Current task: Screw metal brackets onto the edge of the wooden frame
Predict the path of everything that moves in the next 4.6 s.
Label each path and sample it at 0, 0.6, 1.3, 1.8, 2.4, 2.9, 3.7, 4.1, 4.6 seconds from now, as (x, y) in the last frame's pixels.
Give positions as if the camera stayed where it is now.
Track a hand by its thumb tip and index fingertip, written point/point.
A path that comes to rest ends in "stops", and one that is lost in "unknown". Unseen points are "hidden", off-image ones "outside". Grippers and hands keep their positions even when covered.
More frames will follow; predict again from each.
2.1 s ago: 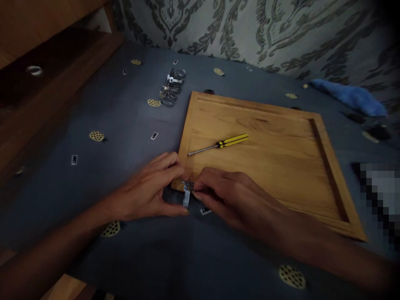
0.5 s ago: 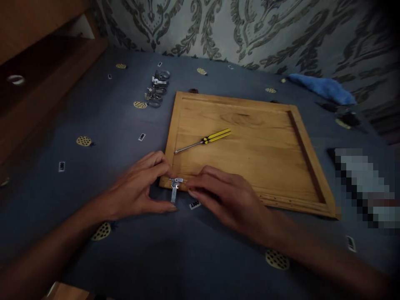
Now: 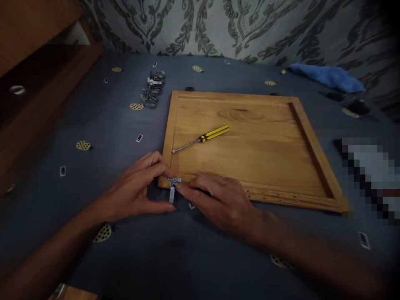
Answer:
yellow and black screwdriver: (205, 137) (205, 137) (237, 136) (279, 136) (226, 172) (218, 171) (219, 174) (209, 174) (168, 142)
right hand: (188, 192)/(180, 191) (218, 150)/(206, 139) (250, 128)/(253, 128) (253, 145)/(286, 159) (207, 178)/(233, 185) (201, 174)/(228, 186) (203, 181)/(223, 186) (186, 180)/(228, 188) (151, 158)/(180, 169)

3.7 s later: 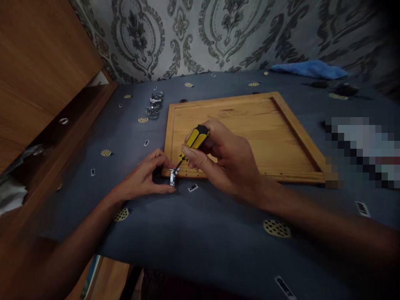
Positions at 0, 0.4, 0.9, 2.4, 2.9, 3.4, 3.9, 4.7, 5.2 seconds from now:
yellow and black screwdriver: (191, 146) (185, 147) (160, 132) (159, 141) (167, 131) (168, 132) (164, 138) (144, 145) (142, 144)
left hand: (177, 188)/(170, 172) (178, 187)/(173, 170) (178, 187)/(176, 167) (176, 187)/(171, 172) (177, 187)/(170, 173) (178, 186)/(163, 177) (177, 187)/(174, 168) (175, 188)/(171, 168) (175, 187)/(174, 162)
right hand: (179, 149)/(194, 154) (171, 151)/(195, 152) (150, 142)/(166, 145) (153, 152)/(166, 154) (151, 138)/(172, 139) (153, 139)/(175, 141) (154, 148)/(170, 144) (136, 154)/(158, 157) (142, 154)/(154, 156)

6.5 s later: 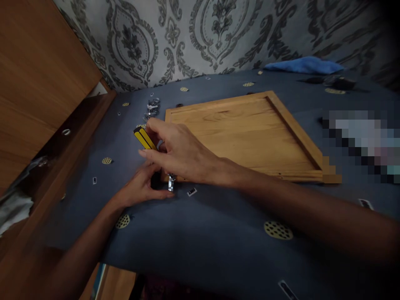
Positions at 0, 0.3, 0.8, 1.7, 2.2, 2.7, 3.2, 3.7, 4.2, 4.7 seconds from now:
yellow and black screwdriver: (149, 144) (144, 147) (145, 149) (154, 139) (152, 142) (153, 146) (153, 147) (150, 146) (147, 148) (142, 151)
left hand: (176, 192)/(172, 172) (174, 192)/(162, 180) (174, 192)/(166, 176) (176, 192)/(165, 180) (175, 193)/(169, 174) (174, 193)/(167, 176) (175, 192)/(165, 179) (175, 192)/(165, 181) (174, 192)/(168, 178) (174, 192)/(171, 173)
right hand: (141, 150)/(150, 143) (135, 154)/(151, 159) (139, 160)/(153, 160) (144, 142)/(164, 141) (142, 149)/(163, 145) (140, 158)/(160, 154) (157, 150)/(122, 120) (137, 155)/(143, 148) (144, 153)/(131, 135) (139, 157)/(141, 158)

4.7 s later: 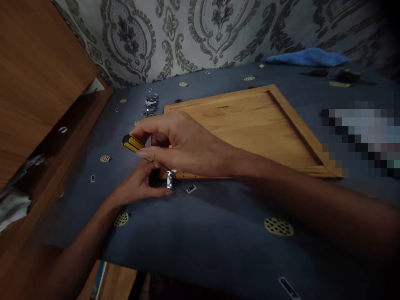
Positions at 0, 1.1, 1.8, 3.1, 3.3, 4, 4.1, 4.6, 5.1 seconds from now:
yellow and black screwdriver: (139, 148) (145, 147) (144, 145) (148, 140) (145, 152) (149, 146) (149, 143) (150, 141) (145, 143)
left hand: (173, 190)/(170, 170) (173, 190)/(166, 174) (173, 189)/(166, 173) (174, 190)/(165, 175) (174, 189)/(170, 173) (174, 189)/(163, 178) (174, 189)/(163, 178) stops
right hand: (135, 154)/(137, 155) (145, 152)/(150, 153) (134, 154)/(153, 144) (136, 146)/(159, 142) (143, 158)/(149, 158) (141, 152)/(119, 136) (147, 146)/(115, 125) (127, 150)/(149, 137) (134, 150)/(127, 125)

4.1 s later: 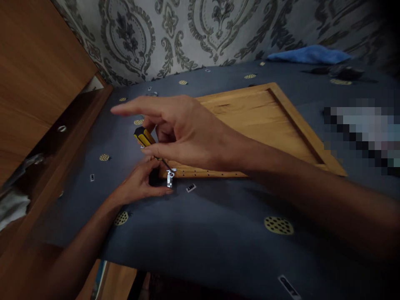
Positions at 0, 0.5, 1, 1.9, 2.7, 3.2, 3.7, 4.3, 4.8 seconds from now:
right hand: (146, 145)/(114, 123) (126, 149)/(149, 135) (133, 149)/(126, 123) (131, 149)/(144, 141) (134, 129)/(143, 127) (135, 133)/(144, 129) (130, 146)/(139, 136) (138, 133)/(130, 128) (134, 138)/(136, 134)

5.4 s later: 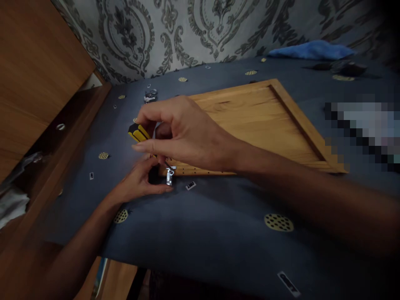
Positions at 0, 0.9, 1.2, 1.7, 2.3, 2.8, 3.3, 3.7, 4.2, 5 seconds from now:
yellow and black screwdriver: (144, 138) (149, 134) (149, 136) (146, 144) (143, 147) (145, 144) (141, 146) (143, 145) (143, 143) (144, 132)
left hand: (174, 187)/(166, 171) (175, 187)/(163, 175) (174, 187)/(167, 171) (172, 185)/(167, 170) (172, 187)/(163, 173) (173, 185)/(166, 171) (174, 186)/(170, 167) (173, 186)/(168, 165) (174, 186)/(170, 164) (174, 186)/(165, 172)
right hand: (131, 145)/(151, 141) (130, 133)/(157, 128) (133, 137)/(157, 130) (136, 148)/(141, 145) (137, 151)/(120, 143) (125, 148)/(148, 133) (135, 148)/(115, 140) (129, 147)/(135, 147) (133, 145)/(123, 141) (124, 137)/(150, 129)

